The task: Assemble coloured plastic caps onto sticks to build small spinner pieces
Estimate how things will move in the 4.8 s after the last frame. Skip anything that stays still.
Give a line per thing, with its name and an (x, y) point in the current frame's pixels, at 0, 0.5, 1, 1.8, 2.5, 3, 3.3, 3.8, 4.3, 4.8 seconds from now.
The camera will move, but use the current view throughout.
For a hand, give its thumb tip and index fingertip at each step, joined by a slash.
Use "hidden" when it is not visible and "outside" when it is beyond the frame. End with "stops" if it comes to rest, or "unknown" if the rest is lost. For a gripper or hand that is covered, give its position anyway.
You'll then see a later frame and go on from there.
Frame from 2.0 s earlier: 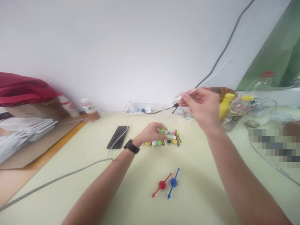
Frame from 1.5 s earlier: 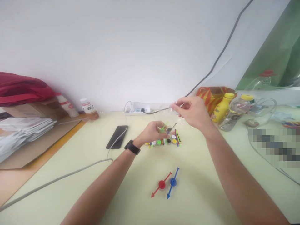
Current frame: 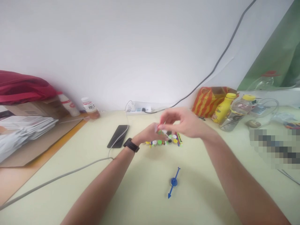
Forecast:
clear zip bag of spinners: hidden (166, 133) (166, 132) (163, 128) (167, 133) (166, 130) (167, 130) (172, 131) (172, 151) (163, 161)
red arrow spinner: (160, 127) (172, 111) (171, 129) (163, 125) (168, 130) (168, 128) (168, 128) (175, 127) (171, 153) (163, 160)
blue arrow spinner: (174, 182) (174, 182) (174, 182) (175, 143) (176, 109) (174, 121) (172, 127) (180, 126) (177, 155) (169, 161)
white arrow spinner: hidden (164, 129) (165, 131) (161, 128) (164, 131) (163, 130) (163, 130) (170, 129) (167, 140) (165, 150)
right hand: (160, 129)/(162, 129) (170, 111)/(173, 114) (171, 114)/(174, 118) (171, 188)/(168, 190) (175, 103)/(178, 105) (170, 116)/(173, 117) (174, 121)/(176, 122) (184, 116)/(183, 116) (178, 143)/(176, 144) (172, 145)/(169, 145)

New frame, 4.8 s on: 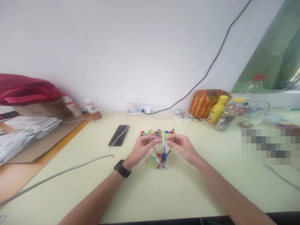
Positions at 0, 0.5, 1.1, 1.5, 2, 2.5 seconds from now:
red arrow spinner: (159, 156) (160, 154) (160, 152) (160, 152) (162, 150) (158, 154)
blue arrow spinner: (164, 156) (165, 155) (165, 152) (165, 151) (166, 149) (163, 154)
white arrow spinner: (160, 147) (158, 155) (159, 154) (158, 154) (160, 151) (157, 158)
left hand: (159, 141)/(161, 140) (152, 136)/(156, 139) (154, 139)/(155, 138) (157, 141)/(157, 136) (156, 142)/(157, 140) (160, 145)/(161, 146)
right hand: (167, 142)/(165, 142) (172, 138)/(168, 140) (170, 139)/(168, 138) (168, 140)/(166, 137) (170, 139)/(168, 138) (165, 144)/(164, 143)

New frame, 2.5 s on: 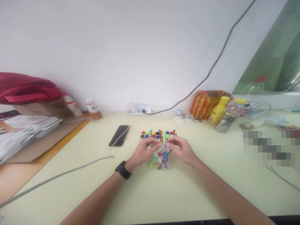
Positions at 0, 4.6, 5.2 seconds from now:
light blue earbud case: (179, 112) hidden (192, 103)

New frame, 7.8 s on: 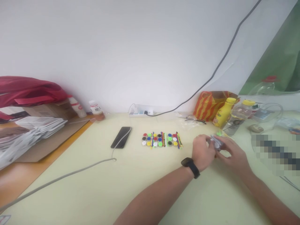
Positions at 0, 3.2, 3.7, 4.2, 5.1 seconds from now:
light blue earbud case: (216, 143) hidden (229, 159) (221, 152) (219, 150)

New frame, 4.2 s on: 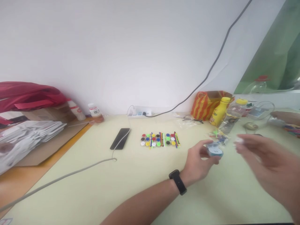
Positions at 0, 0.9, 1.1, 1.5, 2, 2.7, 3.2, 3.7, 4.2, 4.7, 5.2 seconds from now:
light blue earbud case: (215, 150) (212, 148) (213, 150) (200, 116) (185, 108) (180, 115) stops
left hand: (224, 161)/(215, 143) (221, 156)/(217, 143) (218, 153)/(216, 147) (182, 147)/(180, 141) (149, 141)/(149, 138) (152, 143)/(154, 141) (155, 145)/(158, 145) stops

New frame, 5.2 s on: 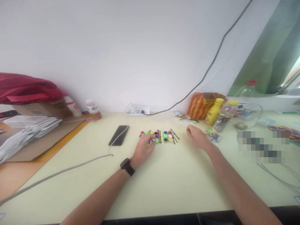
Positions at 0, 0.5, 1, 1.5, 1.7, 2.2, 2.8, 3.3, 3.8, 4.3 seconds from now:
yellow plastic cap: (171, 140) (171, 140) (171, 140) (171, 142) (168, 152) (160, 151) (160, 147) (159, 149) (163, 147) (162, 144)
yellow arrow stick: (174, 138) (174, 138) (175, 138) (175, 139) (174, 145) (165, 147) (162, 147) stops
left hand: (154, 141)/(157, 141) (154, 142)/(157, 140) (157, 145)/(158, 146) (159, 149)/(160, 149) (164, 158)/(163, 149) (162, 155)/(160, 153) (164, 150)/(163, 148) (161, 151)/(158, 151) (162, 147)/(162, 147) (161, 145)/(160, 141)
right hand: (189, 132)/(188, 134) (179, 138)/(177, 141) (180, 138)/(178, 141) (180, 140)/(178, 143) (177, 148)/(173, 149) (168, 147)/(165, 149) (163, 149)/(161, 147) (163, 149)/(166, 151) (166, 144)/(165, 142) (166, 145)/(165, 131)

